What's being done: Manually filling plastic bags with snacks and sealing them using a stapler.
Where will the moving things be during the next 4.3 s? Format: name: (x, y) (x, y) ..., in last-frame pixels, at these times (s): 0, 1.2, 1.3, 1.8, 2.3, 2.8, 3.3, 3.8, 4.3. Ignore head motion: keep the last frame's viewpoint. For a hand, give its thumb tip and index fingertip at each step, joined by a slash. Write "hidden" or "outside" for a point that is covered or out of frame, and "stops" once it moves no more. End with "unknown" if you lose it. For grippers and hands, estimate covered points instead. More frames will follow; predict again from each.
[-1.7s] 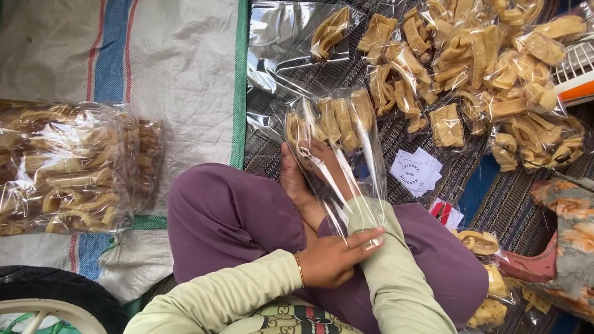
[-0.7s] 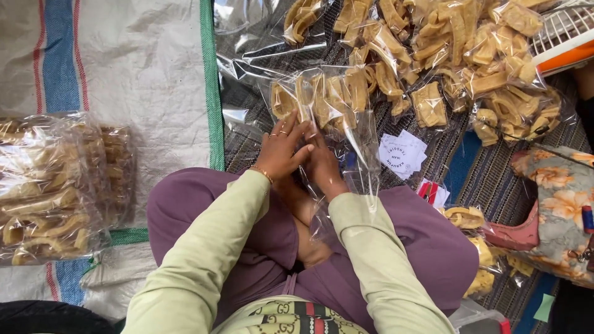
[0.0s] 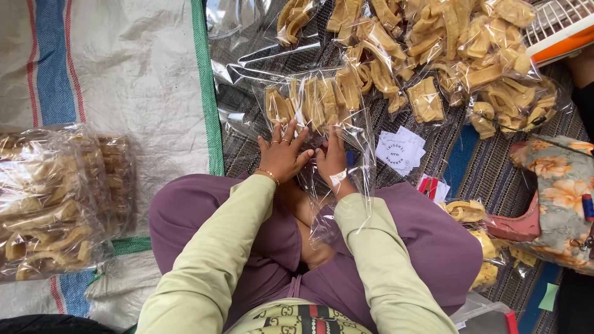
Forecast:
large clear plastic bag of snack packets: (320, 135) (324, 130) (325, 129) (333, 144) (325, 139) (349, 138) (337, 135) (332, 142) (307, 134)
small packet of flat rectangular crackers: (425, 100) (425, 100) (425, 100) (425, 100) (425, 100) (438, 101) (455, 93) (358, 187) (300, 161)
left hand: (312, 151)/(305, 131) (311, 151)/(303, 131) (311, 150)/(304, 131) (286, 124)/(266, 110) (266, 110)/(249, 101) (366, 267)/(381, 242) (330, 196)/(342, 192) (313, 200)/(337, 160) (292, 155)/(285, 143)
right hand: (320, 152)/(330, 123) (338, 136)/(362, 104) (334, 135)/(354, 106) (338, 192)/(342, 162) (452, 198)/(427, 192) (426, 132)/(432, 105) (471, 117)/(476, 86) (388, 202)/(367, 180) (319, 180)/(311, 167)

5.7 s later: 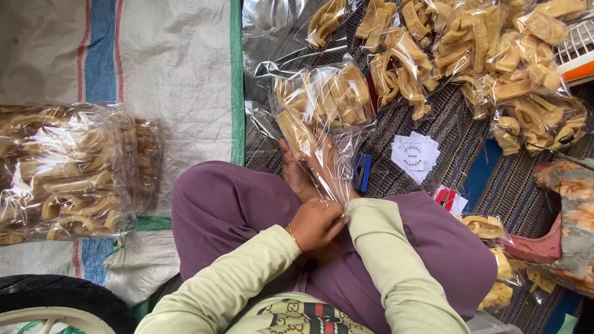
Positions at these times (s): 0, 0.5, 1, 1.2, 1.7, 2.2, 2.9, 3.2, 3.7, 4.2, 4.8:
large clear plastic bag of snack packets: (325, 125) (329, 121) (347, 125) (345, 124) (343, 124) (343, 123) (335, 121) (330, 128) (332, 124) stops
small packet of flat rectangular crackers: (296, 134) (302, 139) (317, 136) (319, 134) (313, 129) (316, 126) (300, 121) (287, 113) hidden hidden hidden
left hand: (346, 222)/(338, 219) (288, 89)/(272, 79) (321, 117)/(308, 95) (318, 111)/(291, 90) (319, 110)/(296, 93) (312, 105)/(291, 88) (333, 207)/(335, 212) (339, 231)/(334, 232) (332, 113)/(334, 90) (330, 124)/(332, 103) (331, 123)/(335, 103)
right hand: (297, 152)/(313, 129) (307, 161)/(322, 137) (316, 155)/(329, 130) (313, 159)/(332, 136) (325, 154)/(323, 135) (336, 147)/(328, 130) (302, 151)/(305, 148) (282, 145)/(292, 129) (316, 147)/(322, 141) (331, 131)/(344, 126) (351, 132)/(362, 125)

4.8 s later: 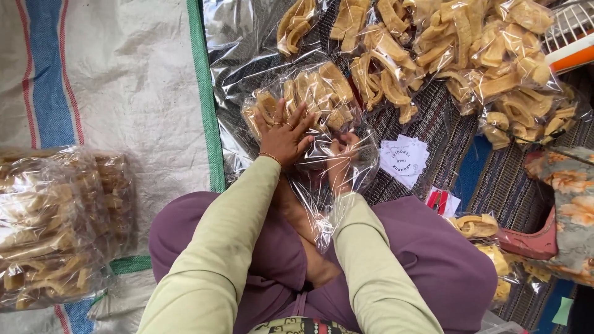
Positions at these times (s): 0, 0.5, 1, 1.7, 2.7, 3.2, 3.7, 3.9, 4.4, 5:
large clear plastic bag of snack packets: (314, 135) (316, 133) (315, 138) (317, 135) (316, 153) (311, 157) (319, 143) (321, 144) (331, 146) (322, 144)
small packet of long cracker strips: (397, 96) (397, 96) (397, 96) (405, 99) (343, 200) (344, 205) (318, 186) (350, 169) (335, 154) (333, 148)
left hand: (312, 137)/(314, 114) (315, 139)/(317, 116) (317, 138)/(319, 113) (333, 213)/(339, 201) (313, 225)/(331, 165) (308, 221)/(325, 165) (342, 232)/(375, 190) (343, 238)/(380, 205) (353, 266)/(390, 243) (354, 274)/(392, 257)
right hand: (334, 141)/(345, 133) (325, 146)/(339, 126) (383, 242)/(374, 238) (413, 127)/(417, 116) (361, 222)/(355, 176) (383, 212)/(353, 186) (340, 200)/(330, 179) (358, 172)/(361, 148) (329, 164)/(346, 139) (336, 182)/(351, 162)

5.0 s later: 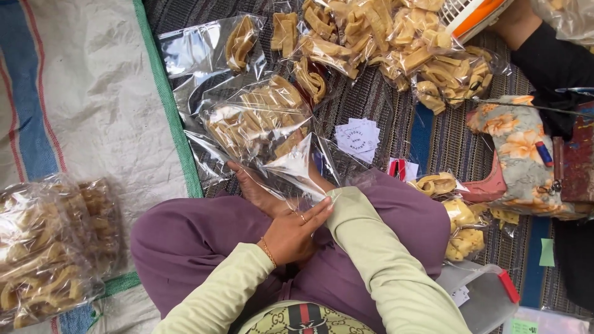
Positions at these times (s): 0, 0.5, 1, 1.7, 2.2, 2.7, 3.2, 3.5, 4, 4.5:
large clear plastic bag of snack packets: (274, 137) (268, 131) (274, 133) (262, 128) (259, 138) stops
small packet of long cracker strips: (291, 143) (278, 139) (281, 143) stops
small packet of curved crackers: (310, 82) (310, 82) (310, 82) (315, 78) (331, 128) (298, 167) (259, 183) (251, 175) (290, 155) (417, 107)
small packet of broad cracker strips: (330, 55) (330, 55) (330, 55) (326, 54) (291, 103) (238, 173) (235, 175) (226, 160) (260, 131) (366, 73)
left hand: (307, 233)/(332, 208) (298, 236)/(322, 214) (282, 222)/(299, 202) (278, 196)/(260, 159) (268, 176)/(258, 141) (247, 168)/(223, 144) (265, 177)/(215, 152) (236, 163)/(212, 150) (272, 189)/(239, 158) (282, 199)/(290, 189)
right hand: (298, 171)/(310, 153) (274, 135)/(295, 123) (325, 222)/(309, 215) (327, 97)/(328, 73) (325, 122)/(317, 122) (307, 187)/(298, 149) (265, 224)/(265, 172) (268, 215)/(246, 203) (297, 175)/(305, 156) (440, 123)/(427, 93)

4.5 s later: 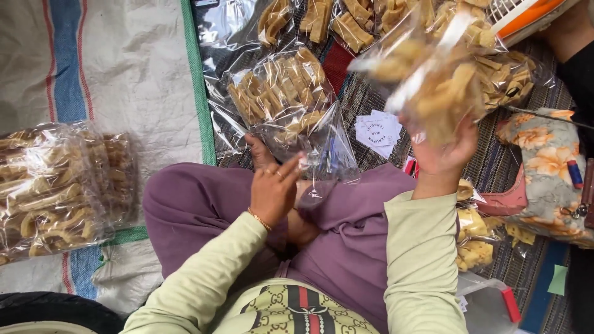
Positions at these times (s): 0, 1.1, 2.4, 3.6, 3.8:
large clear plastic bag of snack packets: (290, 111) (285, 106) (264, 98) (268, 98) (275, 96)
small packet of long cracker strips: (303, 123) (293, 119) (283, 109) stops
small packet of curved crackers: (445, 97) (319, 124) (308, 129) stops
left hand: (294, 179)/(304, 170) (309, 182)/(346, 144) (295, 187)/(314, 160) (298, 188)/(317, 162) (302, 190)/(323, 171)
right hand: (468, 117)/(458, 86) (329, 150)/(333, 140) (321, 144)/(328, 135) (321, 171)/(324, 148) (346, 183)/(339, 173)

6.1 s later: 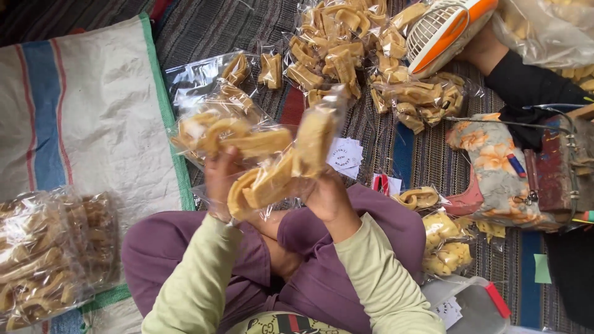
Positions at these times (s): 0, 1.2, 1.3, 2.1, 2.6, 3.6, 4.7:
small clear packet of golden crackers: (316, 137) (388, 73) (451, 67) hidden hidden hidden hidden
small packet of curled crackers: (237, 137) (204, 172) (204, 174) (265, 149) (343, 104) (344, 115) (344, 115)
small packet of long folded crackers: (262, 184) (221, 198) (222, 198) (240, 183) (249, 192) (260, 179) (427, 102)
left hand: (234, 146)/(223, 134) (177, 176)/(180, 156) (183, 181)/(189, 157) (244, 180)/(225, 162) (242, 180)/(223, 160) (242, 173)/(214, 146) (281, 218)/(286, 203)
right hand: (321, 164)/(309, 160) (397, 97)/(407, 86) (431, 100)/(458, 88) (269, 173)/(274, 138) (329, 119)/(367, 89) (261, 188)/(261, 142) (444, 109)/(432, 89)

